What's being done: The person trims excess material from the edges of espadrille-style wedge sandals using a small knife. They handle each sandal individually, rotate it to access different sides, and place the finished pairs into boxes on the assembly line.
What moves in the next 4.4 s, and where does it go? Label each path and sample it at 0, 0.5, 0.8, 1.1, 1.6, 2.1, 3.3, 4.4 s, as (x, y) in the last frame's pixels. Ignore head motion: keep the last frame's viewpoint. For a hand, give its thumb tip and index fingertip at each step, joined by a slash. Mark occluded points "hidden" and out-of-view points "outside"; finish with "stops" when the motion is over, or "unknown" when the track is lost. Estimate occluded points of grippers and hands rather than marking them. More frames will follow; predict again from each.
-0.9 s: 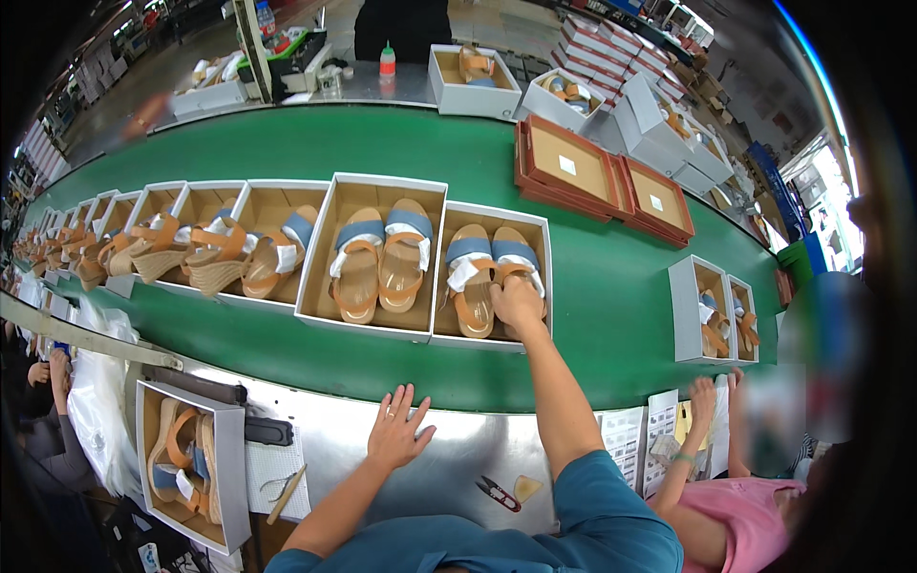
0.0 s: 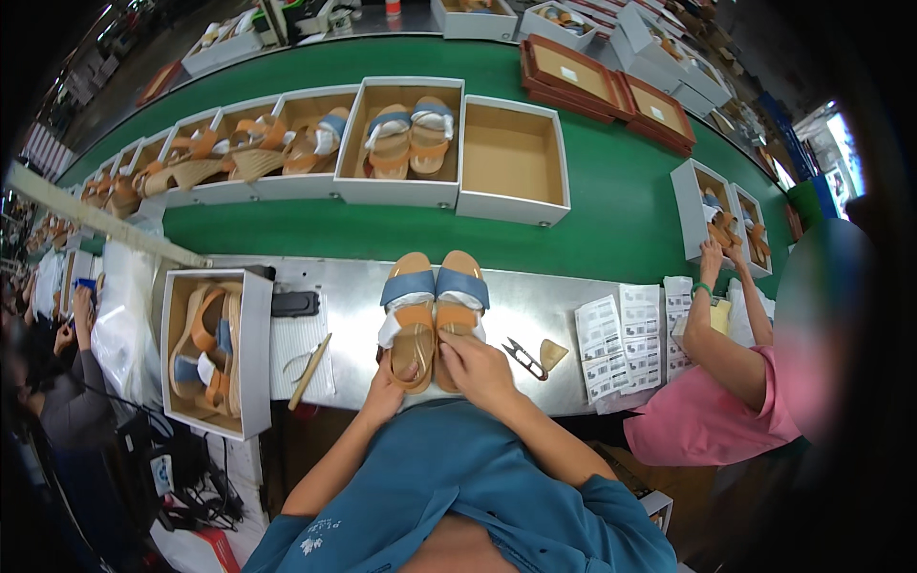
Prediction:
blue and tan wedge sandal: (410, 321) (409, 323) (405, 316) (397, 314) (401, 330) (407, 332) (422, 359) (395, 297)
blue and tan wedge sandal: (460, 317) (455, 322) (453, 315) (497, 320) (511, 338) (508, 337) hidden (439, 332)
left hand: (416, 364)/(409, 341) (403, 342)/(400, 332) (393, 334)/(398, 325) (369, 340)/(408, 324) (374, 374)/(413, 333) (370, 370)/(411, 346) (379, 371)/(434, 362) (449, 380)/(452, 366)
right hand: (445, 346)/(445, 340) (477, 377)/(489, 339) (464, 328)/(461, 315) (514, 330)/(469, 319) (539, 352)/(483, 329) (530, 344)/(488, 326) (448, 346)/(457, 284) (457, 390)/(427, 332)

